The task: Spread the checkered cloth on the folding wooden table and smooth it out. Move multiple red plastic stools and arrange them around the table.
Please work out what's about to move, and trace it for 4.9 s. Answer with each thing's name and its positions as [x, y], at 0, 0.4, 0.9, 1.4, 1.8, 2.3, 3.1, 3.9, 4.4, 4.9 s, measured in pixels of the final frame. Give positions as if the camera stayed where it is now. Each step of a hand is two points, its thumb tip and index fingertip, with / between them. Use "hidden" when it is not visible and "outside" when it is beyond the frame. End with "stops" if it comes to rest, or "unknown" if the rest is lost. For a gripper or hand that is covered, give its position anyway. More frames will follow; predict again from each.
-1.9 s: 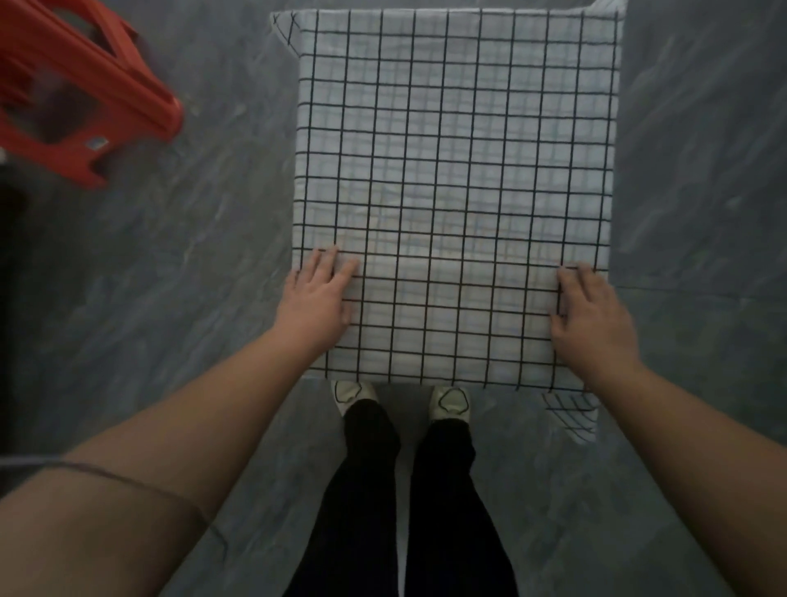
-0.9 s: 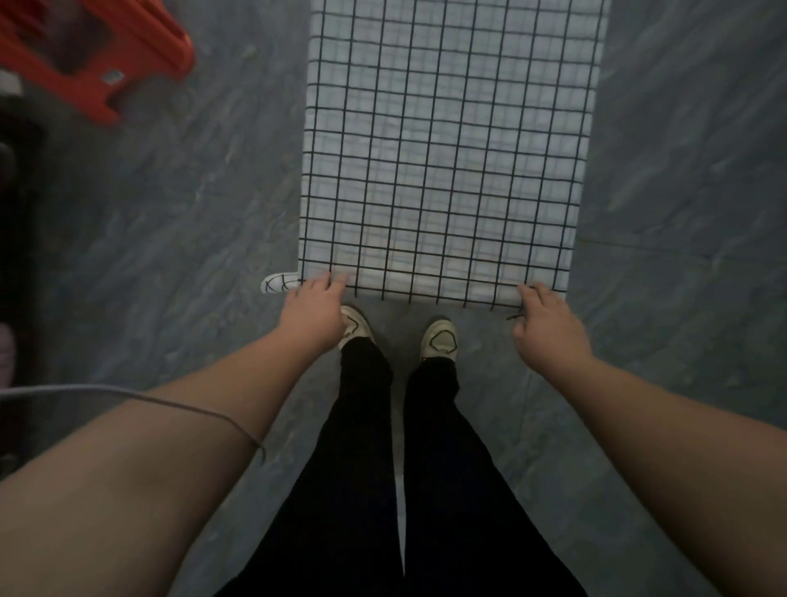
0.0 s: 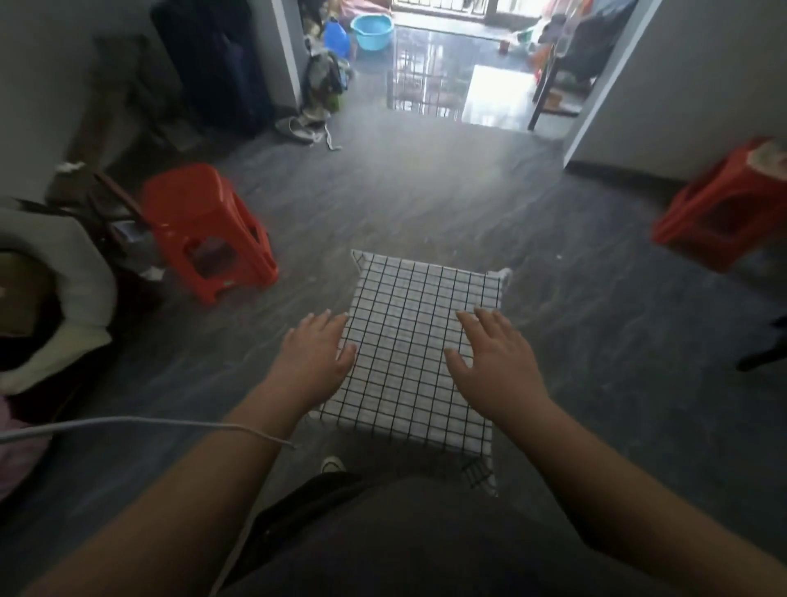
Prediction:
red plastic stool: [207, 228] [207, 228] [207, 228] [207, 228] [207, 228] [207, 228] [207, 228] [212, 225] [202, 191] [162, 65]
left hand: [350, 344]/[342, 311] [305, 270]/[290, 220] [157, 250]/[115, 196] outside outside outside [54, 103]/[51, 92] [164, 199]/[140, 188] [149, 160]/[125, 146] [68, 6]/outside
right hand: [449, 345]/[462, 307] [424, 267]/[438, 207] [275, 221]/[276, 149] outside outside outside [102, 89]/[117, 73] [196, 189]/[218, 173] [181, 154]/[207, 139] [120, 19]/outside

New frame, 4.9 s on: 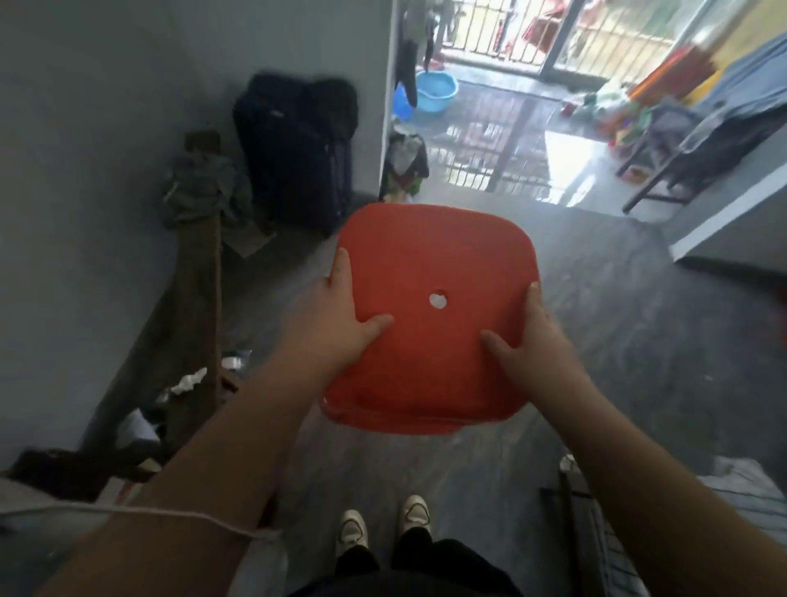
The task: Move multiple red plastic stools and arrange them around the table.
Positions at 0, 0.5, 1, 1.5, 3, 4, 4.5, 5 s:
red plastic stool: [434, 314] [574, 347] [706, 425] [779, 529] outside outside stops
left hand: [392, 314]/[340, 240] [575, 305]/[545, 206] [735, 372]/[723, 275] outside [562, 595]/[595, 557] [651, 594]/[681, 583] outside outside
right hand: [483, 331]/[537, 280] [683, 380]/[772, 346] outside outside outside outside outside outside

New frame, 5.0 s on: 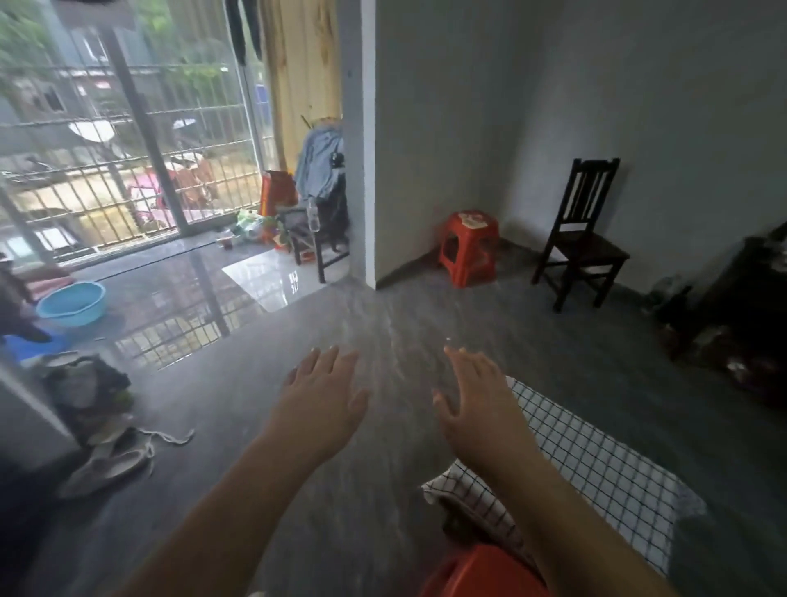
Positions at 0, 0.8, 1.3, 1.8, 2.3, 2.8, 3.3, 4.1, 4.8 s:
red plastic stool with floral seat: [470, 246] [470, 246] [470, 246] [470, 246] [470, 246] [470, 246] [470, 246] [469, 247] [499, 190]
left hand: [366, 382]/[354, 340] [251, 234]/[250, 217] [371, 201]/[371, 191] [415, 176]/[413, 169] [430, 152]/[431, 147] [456, 150]/[454, 149] [467, 170]/[468, 169] [466, 217]/[466, 211] [491, 156]/[494, 150]
right hand: [435, 387]/[451, 338] [298, 241]/[314, 221] [399, 205]/[413, 197] [439, 177]/[449, 168] [449, 154]/[459, 148] [472, 155]/[479, 152] [480, 170]/[487, 170] [475, 223]/[489, 224] [502, 159]/[519, 159]

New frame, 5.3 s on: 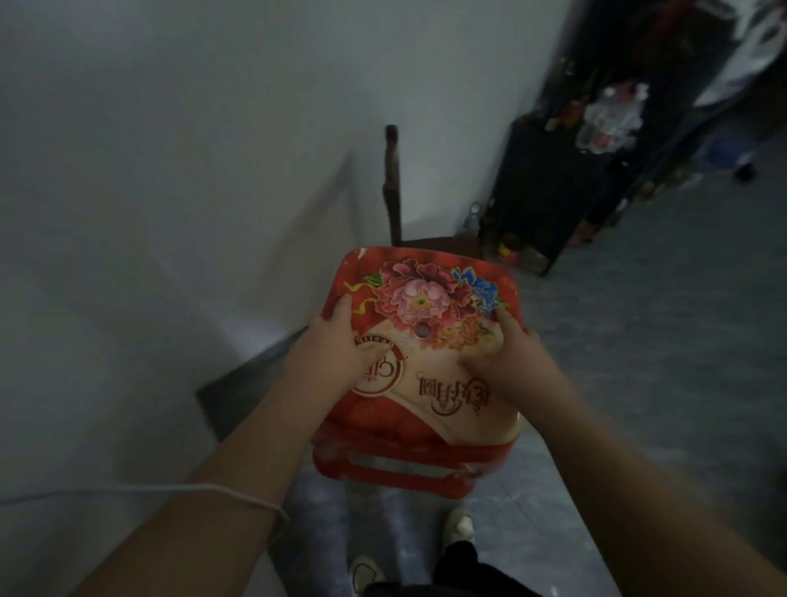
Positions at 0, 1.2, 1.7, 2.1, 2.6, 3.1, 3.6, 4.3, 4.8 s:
red plastic stool with floral seat: [421, 357] outside outside outside outside outside outside [742, 458] [668, 494]
left hand: [389, 343]/[346, 291] outside outside outside outside outside outside outside outside
right hand: [457, 353]/[502, 302] outside outside outside outside outside outside outside outside

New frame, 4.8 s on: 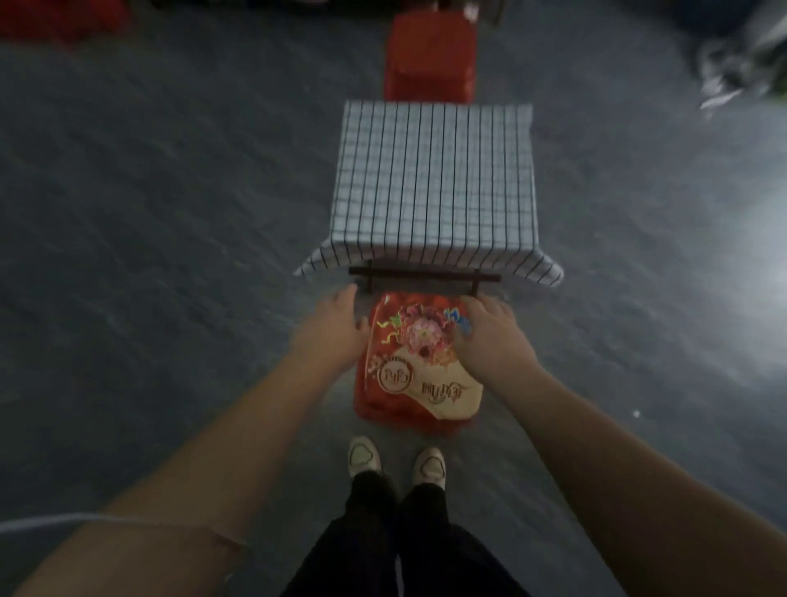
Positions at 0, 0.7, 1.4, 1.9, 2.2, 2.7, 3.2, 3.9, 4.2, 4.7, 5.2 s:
red plastic stool: [68, 17] [68, 17] [68, 17] [68, 17] [68, 17] [68, 17] [68, 17] [68, 17] [68, 17] outside outside
left hand: [364, 315]/[350, 284] outside outside outside outside outside outside outside outside outside outside
right hand: [455, 325]/[465, 293] [131, 276]/[125, 193] outside outside outside outside outside outside outside outside outside

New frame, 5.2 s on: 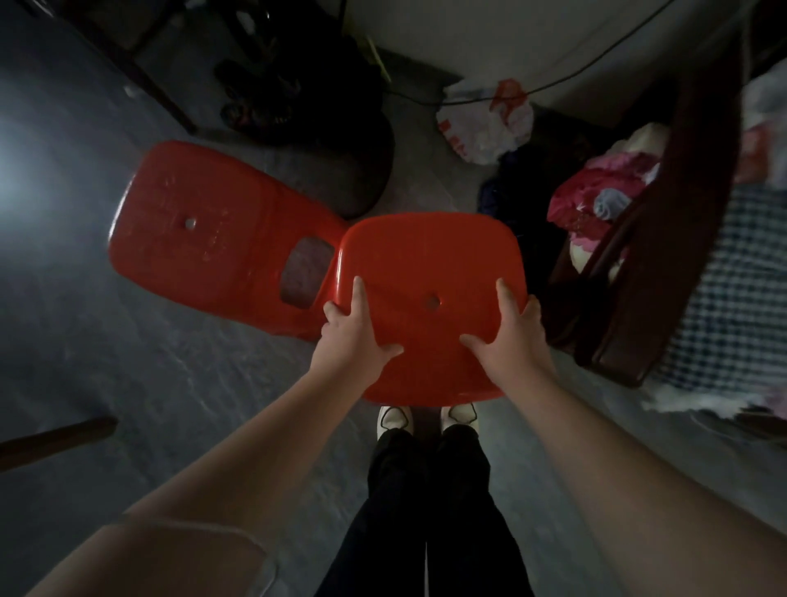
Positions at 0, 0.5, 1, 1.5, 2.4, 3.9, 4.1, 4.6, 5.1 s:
red plastic stool: [430, 304] [523, 423] outside hidden outside outside outside outside hidden
left hand: [403, 347]/[356, 274] outside/[410, 439] unknown
right hand: [462, 331]/[508, 274] outside unknown

